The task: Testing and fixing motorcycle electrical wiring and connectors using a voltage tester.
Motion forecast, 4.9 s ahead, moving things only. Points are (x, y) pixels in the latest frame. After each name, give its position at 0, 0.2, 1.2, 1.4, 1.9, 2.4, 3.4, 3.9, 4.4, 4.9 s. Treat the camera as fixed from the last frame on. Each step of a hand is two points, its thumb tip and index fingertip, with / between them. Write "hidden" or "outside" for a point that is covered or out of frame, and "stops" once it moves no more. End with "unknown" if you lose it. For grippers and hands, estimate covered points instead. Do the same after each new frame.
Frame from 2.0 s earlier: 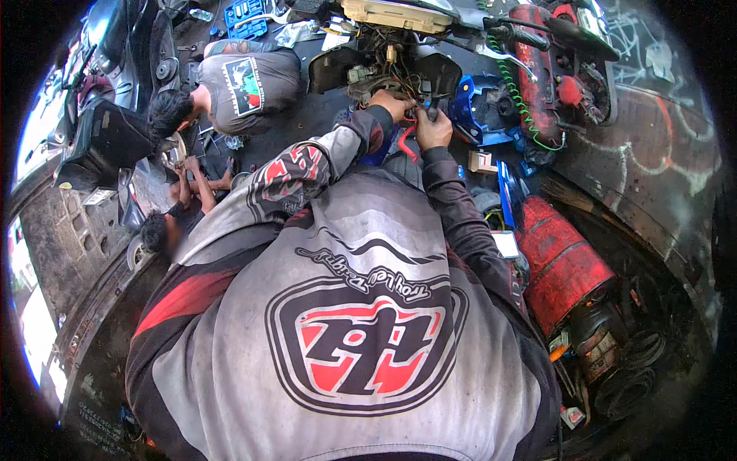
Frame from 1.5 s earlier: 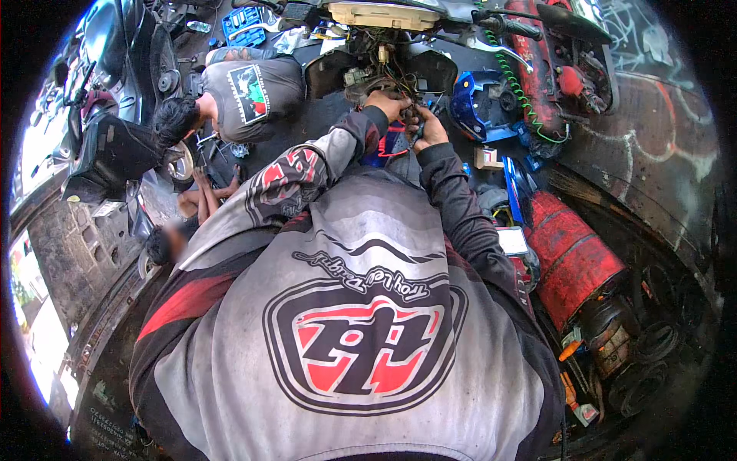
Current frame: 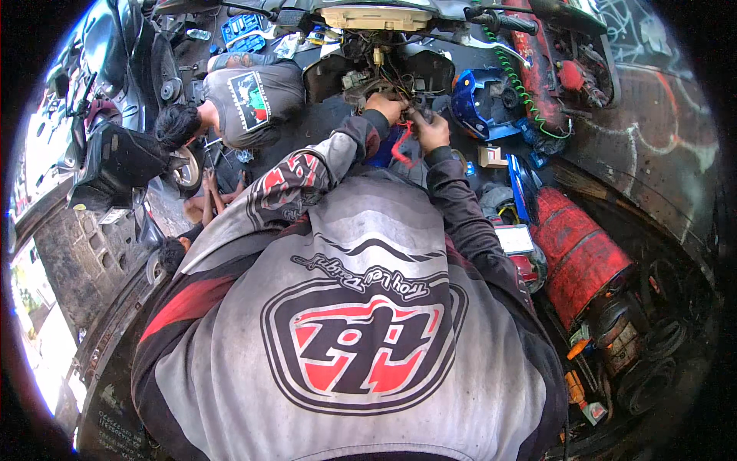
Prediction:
voltage tester with red coiled cord: (424, 114) (416, 124) hidden hidden hidden hidden (438, 112) (410, 99) (429, 82) (431, 80)
motorcycle wiring bundle with connectors: (398, 96) (399, 97) (397, 93) (392, 92) (395, 91) (394, 93) (382, 97) (384, 88) (390, 80) (392, 80)
left hand: (408, 102)/(402, 100) (408, 104)/(403, 101) (398, 100)/(392, 100) (394, 100)/(393, 98) (394, 88)/(394, 94) (390, 88)/(389, 90) (361, 93)/(367, 90) (384, 99)/(381, 92) (384, 81)/(384, 75) (386, 79)/(389, 71)
right hand: (414, 110)/(415, 111) (420, 104)/(413, 109) (405, 101)/(401, 106) (405, 102)/(398, 107) (410, 96)/(402, 105) (400, 96)/(405, 114) (424, 106)/(426, 115) (392, 96)/(394, 97) (406, 81)/(409, 79) (416, 79)/(423, 77)

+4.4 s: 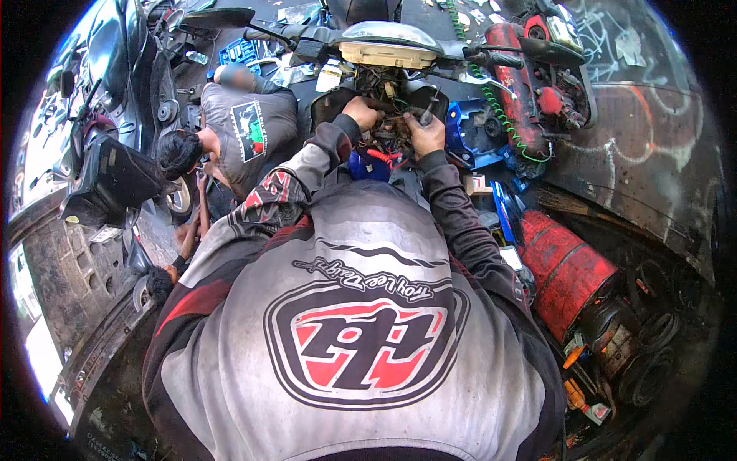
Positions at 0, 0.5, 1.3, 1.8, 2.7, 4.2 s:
voltage tester with red coiled cord: (426, 116) (428, 114) (421, 118) (428, 115) (426, 113) (412, 148)
right hand: (406, 115)/(408, 113) (415, 113)/(421, 111) (408, 119)/(420, 117) (408, 117)/(414, 115) (409, 114)/(419, 109) (409, 146)/(414, 143)

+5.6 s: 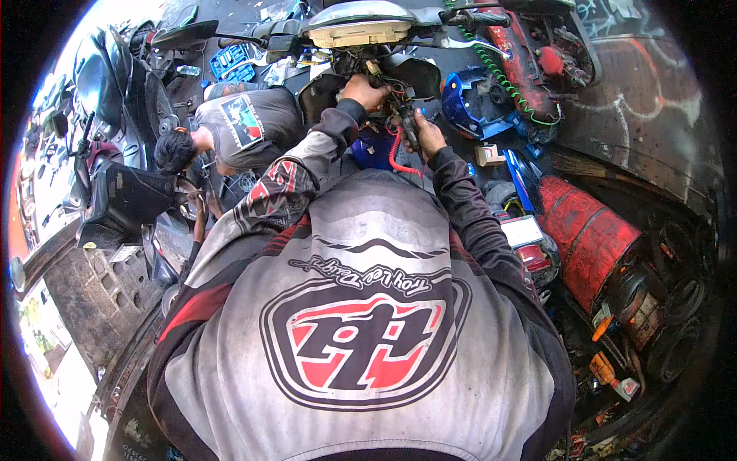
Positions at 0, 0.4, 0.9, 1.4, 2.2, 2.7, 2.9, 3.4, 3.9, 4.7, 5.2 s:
voltage tester with red coiled cord: (410, 129) (415, 113) (408, 91) (404, 87) (404, 83) (407, 84) (408, 86) (412, 89) (414, 99) (416, 164) (407, 167)
left hand: (388, 89)/(375, 84) (387, 92)/(375, 88) (385, 89)/(375, 85) (382, 91)/(377, 90) (382, 98)/(376, 88) (385, 95)/(374, 90) (381, 94)/(380, 97) (379, 93)/(382, 96) (378, 96)/(381, 96) (378, 155)/(370, 158) (373, 143)/(382, 143)
right hand: (417, 110)/(399, 125) (400, 109)/(402, 110) (392, 88)/(403, 95) (390, 92)/(398, 85) (387, 90)/(400, 94) (389, 90)/(396, 93) (390, 92)/(393, 94) (394, 95)/(400, 94) (397, 100)/(405, 100) (413, 172)/(414, 154) (411, 177)/(414, 163)

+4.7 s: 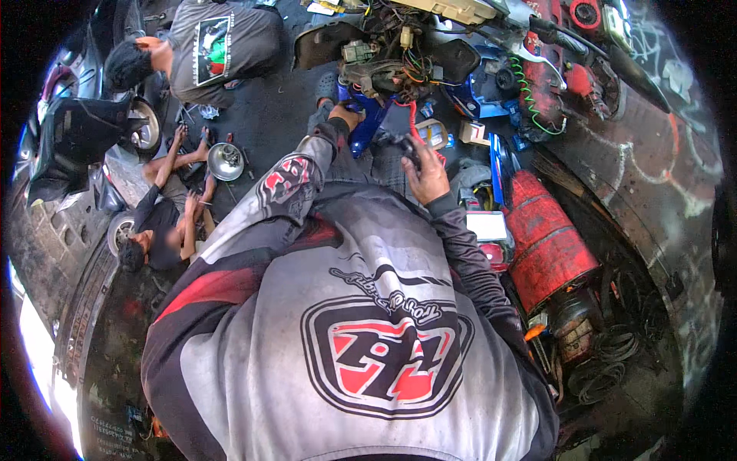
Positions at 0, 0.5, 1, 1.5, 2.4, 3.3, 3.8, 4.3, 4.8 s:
voltage tester with red coiled cord: (409, 150) (396, 147) (386, 144) (391, 148) (379, 148) (378, 149) (376, 149) (378, 154) (378, 146)
left hand: (356, 110)/(346, 111) (359, 104)/(370, 106) stops
right hand: (403, 159)/(409, 138) (398, 161)/(405, 144) (389, 156)/(395, 143) (395, 142)/(385, 147) (379, 147)/(374, 145) (374, 151)/(375, 146) (375, 147)/(376, 144) stops

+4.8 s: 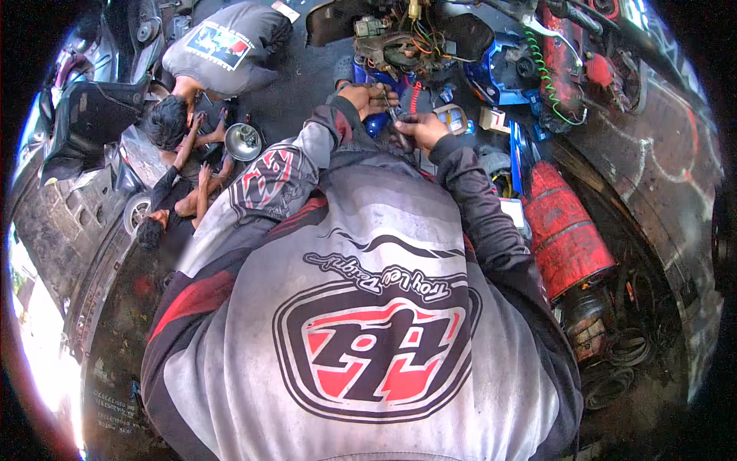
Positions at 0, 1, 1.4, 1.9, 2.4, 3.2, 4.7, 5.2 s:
voltage tester with red coiled cord: (397, 123) (449, 57) (474, 67) (469, 80) (457, 82) (440, 83) (434, 76) (417, 93)
left hand: (379, 84)/(387, 87) (413, 26)/(404, 21) (415, 36)/(397, 24) (425, 60)/(410, 54) (412, 65)/(402, 60) (425, 59)/(421, 58) (414, 57)/(406, 53) (420, 60)/(413, 60)
right hand: (398, 124)/(397, 123) (428, 53)/(433, 58) (456, 67)/(458, 64) (450, 75)/(453, 80) (439, 71)/(435, 78) (433, 74)/(437, 77) (430, 78)/(437, 64) (427, 65)/(418, 66)

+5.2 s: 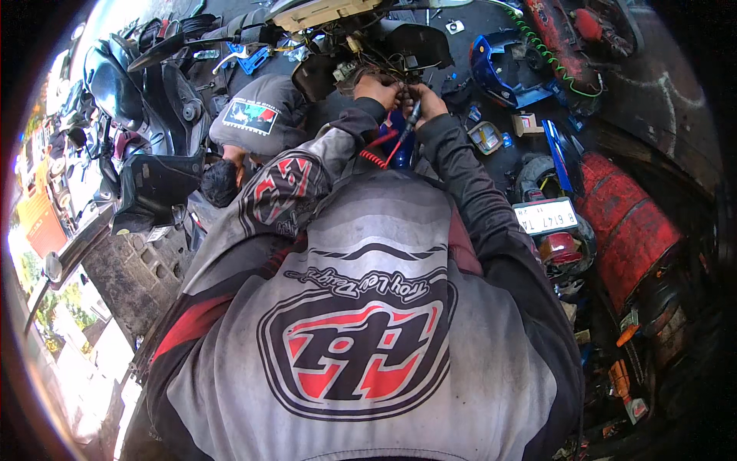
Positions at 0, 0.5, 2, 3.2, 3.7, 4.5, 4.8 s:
voltage tester with red coiled cord: (413, 114) (419, 93) (424, 107) (432, 170) (447, 207) (449, 101) (446, 94)
left hand: (400, 83)/(397, 85) (398, 81)/(393, 81) (402, 84)/(400, 82) (390, 211)/(390, 203) (402, 252)/(400, 247) (416, 123)/(400, 106) (423, 103)/(396, 86)
right hand: (412, 85)/(405, 89) (413, 97)/(414, 80) (420, 84)/(417, 90) (440, 175)/(442, 162) (453, 223)/(465, 209) (437, 97)/(445, 84) (433, 90)/(435, 80)

